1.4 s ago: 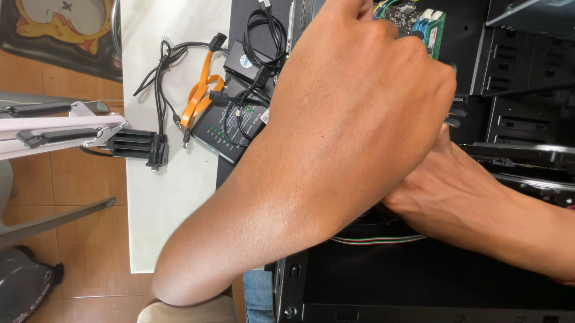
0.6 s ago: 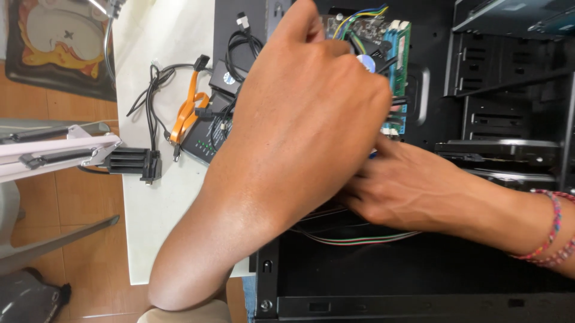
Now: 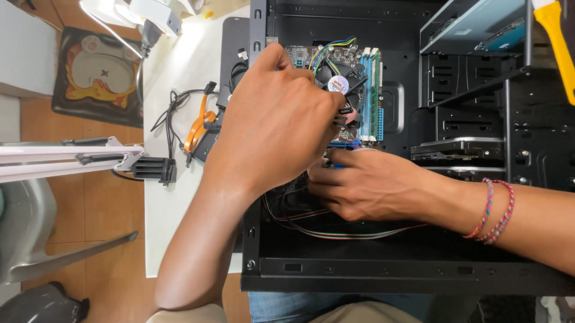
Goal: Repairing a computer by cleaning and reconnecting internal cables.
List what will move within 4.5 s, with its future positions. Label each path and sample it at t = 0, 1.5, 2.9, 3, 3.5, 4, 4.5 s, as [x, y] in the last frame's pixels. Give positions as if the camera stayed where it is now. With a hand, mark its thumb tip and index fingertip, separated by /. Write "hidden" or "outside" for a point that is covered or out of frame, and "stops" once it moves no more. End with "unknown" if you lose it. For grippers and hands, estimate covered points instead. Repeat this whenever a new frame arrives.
front-panel wire bundle with black connectors: [342, 117] [339, 118] [349, 105] stops
left hand: [329, 120]/[319, 120] [337, 127]/[319, 115] [343, 103]/[323, 100] [342, 103]/[322, 100] [346, 101]/[325, 99] [351, 100]/[325, 103] [355, 97]/[324, 103]
right hand: [342, 202]/[342, 192] [346, 187]/[329, 179] [332, 188]/[327, 178] [334, 187]/[328, 175] [329, 184]/[325, 171] stops

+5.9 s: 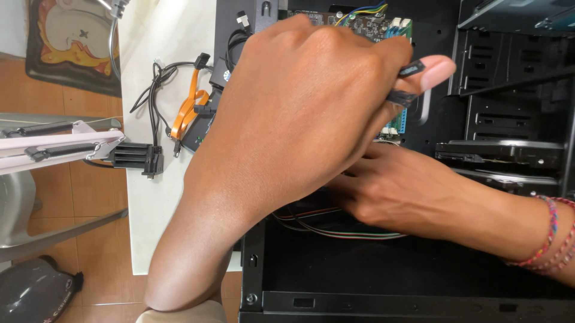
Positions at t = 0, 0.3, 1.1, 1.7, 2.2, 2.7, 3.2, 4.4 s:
front-panel wire bundle with black connectors: [403, 92] [399, 91] [390, 89] [383, 101] [377, 115] [391, 116] [386, 118] outside
left hand: [431, 79]/[365, 91] [435, 74]/[364, 90] [436, 74]/[364, 90] [421, 95]/[361, 95] [417, 119]/[354, 122] [412, 136]/[346, 144] [422, 137]/[339, 141] outside/[502, 102]
right hand: [366, 198]/[359, 188] [362, 204]/[359, 189] [358, 201]/[364, 192] [354, 211]/[367, 201] [359, 201]/[361, 195] [360, 215]/[364, 207] [357, 212]/[361, 205] outside

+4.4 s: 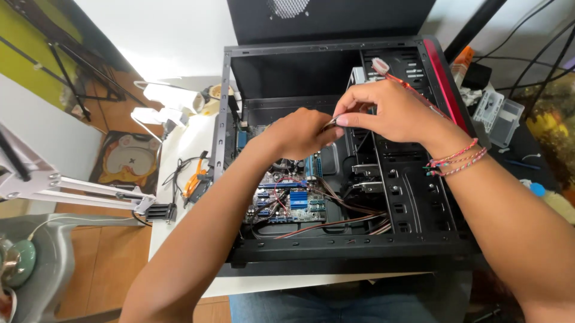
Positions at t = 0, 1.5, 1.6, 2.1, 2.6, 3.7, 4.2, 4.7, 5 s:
front-panel wire bundle with black connectors: [332, 122] [338, 114] [340, 113] [343, 104] [325, 100] [332, 97] [330, 104] stops
red toothbrush: [411, 89] [399, 62] [375, 93] [373, 90] [379, 90] [386, 87] [386, 93] [390, 83] [388, 87]
left hand: [340, 132]/[324, 140] [331, 117]/[327, 125] [333, 117]/[334, 120] [332, 111]/[335, 115] [321, 102]/[325, 109] [328, 100]/[329, 113] [328, 106]/[329, 115] stops
right hand: [342, 123]/[341, 120] [387, 71]/[390, 64] [353, 108]/[358, 95] [353, 104]/[362, 94] [359, 96]/[363, 91] [364, 88]/[371, 87] [360, 100]/[363, 94] [360, 94]/[365, 88] [358, 99]/[362, 92]

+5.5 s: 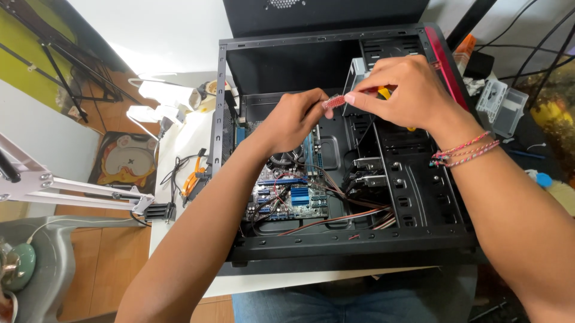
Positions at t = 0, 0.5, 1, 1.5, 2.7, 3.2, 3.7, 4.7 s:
front-panel wire bundle with black connectors: [326, 104] [327, 105] [329, 99] [327, 99] [334, 103] [321, 95] [324, 95] [330, 89]
red toothbrush: [378, 88] [374, 89] [383, 83] [379, 84] [358, 93] [366, 87] [372, 88] [381, 83]
left hand: [325, 103]/[326, 111] [323, 103]/[326, 111] [324, 102]/[325, 112] [325, 103]/[324, 113] [329, 100]/[333, 122] [324, 98]/[326, 109] [324, 95]/[325, 104] [324, 94]/[327, 103]
right hand: [351, 101]/[357, 92] [351, 101]/[358, 93] [356, 91]/[363, 83] [354, 90]/[361, 81] [343, 104]/[340, 95] [353, 91]/[354, 86] [353, 94]/[352, 82] [362, 82]/[369, 77]

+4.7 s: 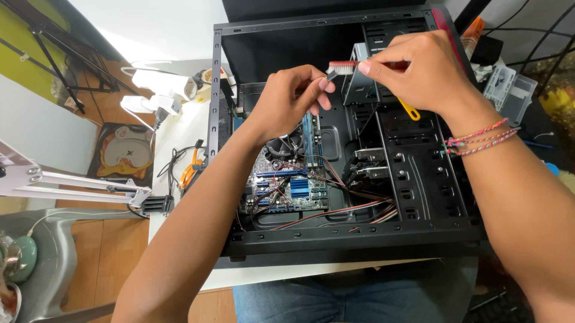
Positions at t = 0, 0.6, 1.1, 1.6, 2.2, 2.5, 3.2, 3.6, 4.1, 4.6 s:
front-panel wire bundle with black connectors: [332, 76] [330, 82] [332, 93] [333, 95] [328, 90] [331, 92] [326, 93] stops
red toothbrush: [391, 66] [407, 46] [422, 84] [418, 122] stops
yellow brush with white bristles: [406, 105] [406, 105] [406, 105] [396, 82] [358, 65] [371, 64] stops
left hand: [326, 82]/[329, 92] [324, 85]/[326, 95] [326, 99]/[329, 105] [327, 100]/[328, 108] [323, 96]/[326, 105] [324, 95]/[327, 104] [324, 100]/[323, 106] [325, 99]/[322, 105] [322, 98]/[321, 103] [319, 92]/[320, 102]
right hand: [365, 69]/[373, 63] [395, 40]/[395, 43] [394, 66]/[403, 62] [385, 89]/[396, 85] [353, 73]/[359, 67] [365, 65]/[374, 61] [361, 67]/[372, 62] [360, 58]/[360, 60] [360, 62]/[360, 65] [360, 64]/[360, 63]

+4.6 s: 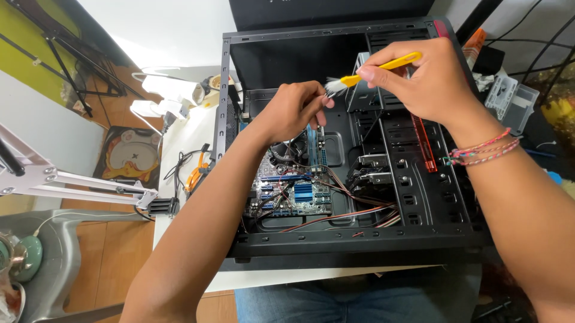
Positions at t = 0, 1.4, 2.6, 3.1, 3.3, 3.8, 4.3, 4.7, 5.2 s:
front-panel wire bundle with black connectors: [329, 95] [331, 94] [334, 94] [337, 100] [336, 97] [337, 105] [323, 118] [304, 117] [294, 134]
yellow brush with white bristles: [374, 70] [374, 63] [380, 57] [424, 79] [419, 92] [412, 93] stops
left hand: [325, 98]/[325, 107] [328, 95]/[328, 107] [328, 99]/[330, 109] [331, 103]/[331, 113] [332, 101]/[331, 112] [333, 109]/[333, 113] [320, 121]/[313, 120] [304, 123]/[298, 127] [288, 136]/[283, 135]
right hand: [365, 72]/[365, 70] [382, 42]/[370, 63] [388, 36]/[376, 57] [414, 69]/[422, 53] [415, 72]/[420, 60] [336, 114]/[345, 99] [326, 123]/[331, 111] [312, 121]/[313, 117] [310, 148]/[307, 141]

